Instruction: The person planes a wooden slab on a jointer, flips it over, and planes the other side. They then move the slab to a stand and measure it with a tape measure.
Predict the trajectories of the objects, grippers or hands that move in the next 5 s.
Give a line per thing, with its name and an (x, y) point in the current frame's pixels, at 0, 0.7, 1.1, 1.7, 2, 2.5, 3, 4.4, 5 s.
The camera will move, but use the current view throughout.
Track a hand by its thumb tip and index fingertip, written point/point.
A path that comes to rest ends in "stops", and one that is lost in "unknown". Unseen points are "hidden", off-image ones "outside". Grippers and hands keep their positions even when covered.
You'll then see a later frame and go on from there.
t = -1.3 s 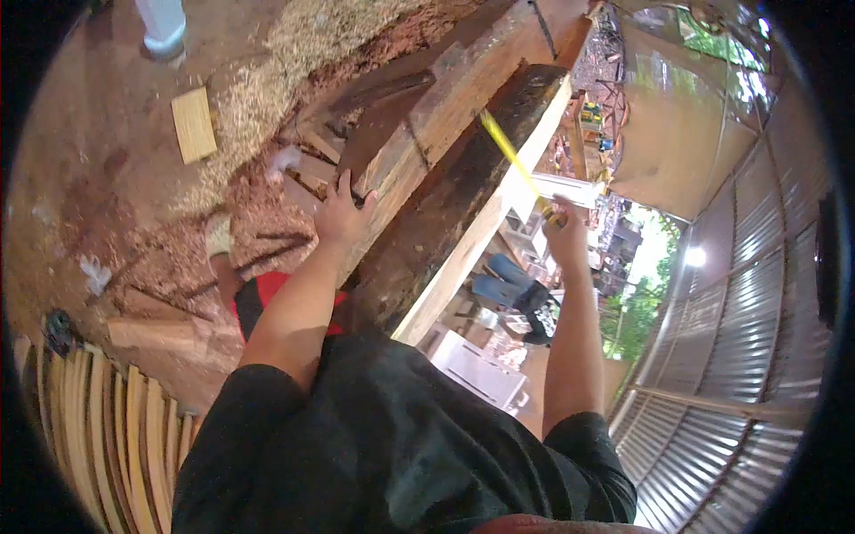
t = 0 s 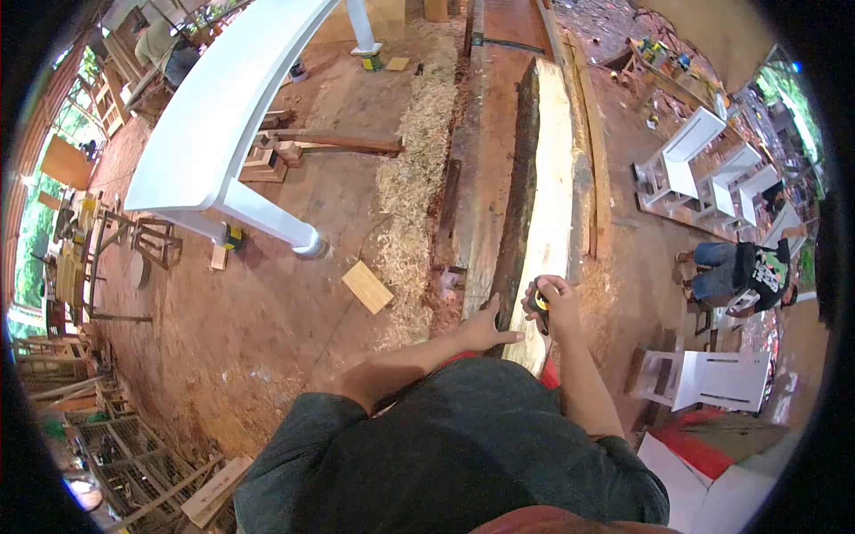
left hand: (521, 339)/(491, 294) (522, 338)/(494, 297) (523, 338)/(506, 297) (517, 336)/(501, 307) (514, 335)/(498, 307) (517, 337)/(510, 315) (515, 334)/(512, 312) (518, 338)/(502, 293) (516, 335)/(503, 297)

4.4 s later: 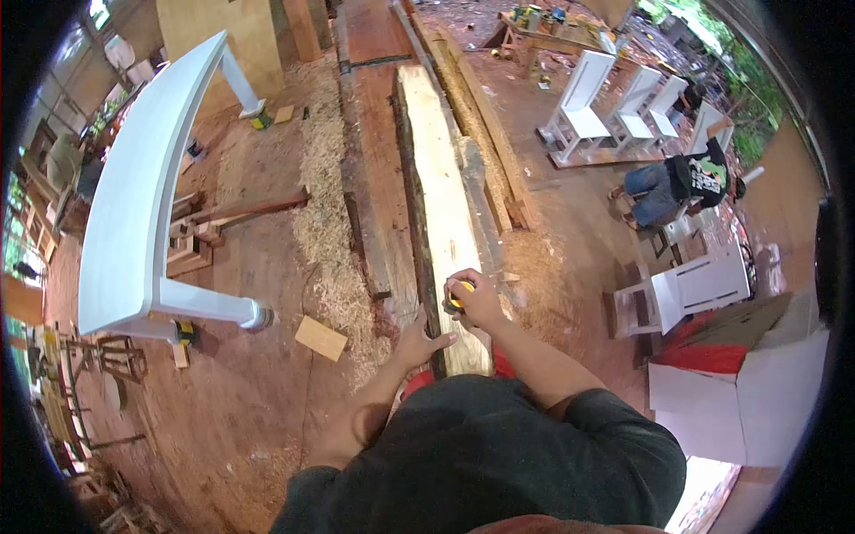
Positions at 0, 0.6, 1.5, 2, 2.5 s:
yellow and black tape measure: (460, 295) (455, 296) (431, 298) stops
left hand: (454, 339)/(426, 303) (452, 337)/(429, 306) (436, 338)/(430, 318) stops
right hand: (449, 281)/(450, 284) (446, 284)/(450, 283) (423, 295)/(429, 289) stops

